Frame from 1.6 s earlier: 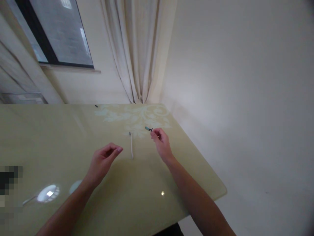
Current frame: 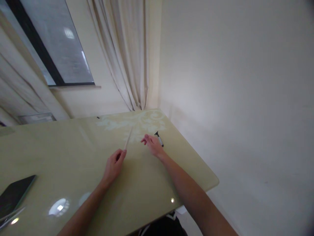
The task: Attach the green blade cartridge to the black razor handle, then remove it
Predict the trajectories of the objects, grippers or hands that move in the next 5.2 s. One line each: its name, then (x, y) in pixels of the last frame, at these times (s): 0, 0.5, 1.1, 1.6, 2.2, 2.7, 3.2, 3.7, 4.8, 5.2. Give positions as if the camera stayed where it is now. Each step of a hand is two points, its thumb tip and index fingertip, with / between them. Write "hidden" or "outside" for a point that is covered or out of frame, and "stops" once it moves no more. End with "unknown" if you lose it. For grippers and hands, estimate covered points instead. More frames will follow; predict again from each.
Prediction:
green blade cartridge: (152, 139) (151, 140) (139, 152) (131, 152) (134, 152) (138, 154) (136, 152) (127, 147) stops
white toothbrush: (128, 141) (170, 121) (152, 130) (139, 141) (138, 141) (140, 141) (137, 141) (135, 142) (134, 144) (134, 145)
left hand: (127, 151)/(125, 159) (152, 143)/(150, 139) (141, 153)/(140, 150) (136, 155)/(132, 149) (138, 155)/(133, 149) (138, 156)/(137, 150) (138, 156)/(136, 149) (129, 150)/(127, 145) stops
right hand: (146, 134)/(143, 142) (170, 122)/(164, 132) (146, 133)/(148, 142) (134, 150)/(136, 153) (136, 152)/(139, 154) (137, 150)/(140, 153) (137, 147)/(138, 153) (140, 145)/(136, 144) (140, 147)/(136, 146) (140, 148)/(136, 147)

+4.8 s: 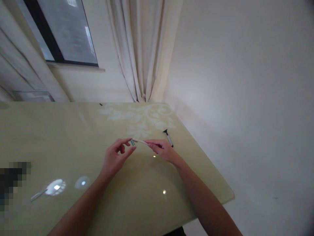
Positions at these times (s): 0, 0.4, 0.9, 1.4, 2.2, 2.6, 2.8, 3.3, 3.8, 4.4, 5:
right hand: (147, 145)/(142, 142) (147, 146)/(142, 143) (148, 145)/(143, 143) (148, 144)/(144, 144) (148, 144)/(144, 146) (147, 144)/(147, 150) (147, 144)/(145, 149) (147, 144)/(146, 150) (147, 144)/(146, 148) stops

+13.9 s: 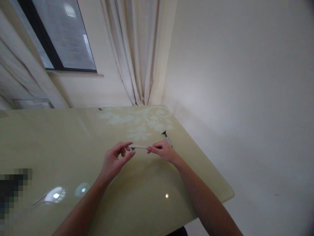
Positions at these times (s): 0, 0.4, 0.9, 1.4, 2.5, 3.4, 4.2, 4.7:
green blade cartridge: (132, 147) (132, 148) (133, 148) (133, 148) (139, 153) (158, 138) stops
white toothbrush: (144, 147) (146, 145) (146, 145) (144, 148) (167, 125) (178, 137) stops
left hand: (133, 151)/(132, 144) (133, 152)/(132, 145) (134, 152)/(133, 145) (134, 152)/(133, 145) (139, 157)/(139, 150) (157, 140)/(154, 136) stops
right hand: (148, 147)/(148, 152) (148, 147)/(148, 152) (149, 147)/(149, 152) (149, 148)/(149, 153) (168, 127)/(163, 130) (176, 137)/(176, 138) stops

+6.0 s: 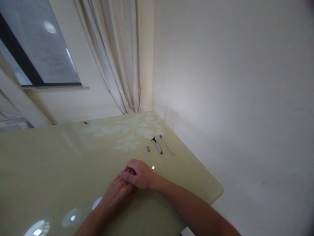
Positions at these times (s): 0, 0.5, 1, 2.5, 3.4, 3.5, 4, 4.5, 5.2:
black and silver razor handle: (158, 146) (158, 146) (155, 142) (115, 156) (112, 159) (111, 157) (117, 157) (117, 156) (115, 155)
green blade cartridge: (148, 149) (147, 148) (147, 147) (103, 160) (101, 162) (100, 161) (101, 162) (101, 161) hidden
white toothbrush: (167, 145) (167, 145) (167, 145) (167, 145) (149, 144) (135, 147) (129, 147) (129, 148) (132, 152)
left hand: (133, 183)/(139, 182) (136, 168)/(140, 163) (148, 150)/(145, 145) (104, 162)/(104, 156) (118, 163)/(113, 170) (117, 163)/(113, 169) (120, 163)/(116, 168) (122, 161)/(117, 167) (99, 153)/(99, 165)
right hand: (120, 176)/(125, 176) (139, 148)/(142, 153) (155, 143)/(157, 143) (115, 155)/(118, 156) (152, 146)/(150, 143) (141, 150)/(138, 146) (131, 153)/(129, 152) (127, 152)/(129, 149) (136, 140)/(139, 147)

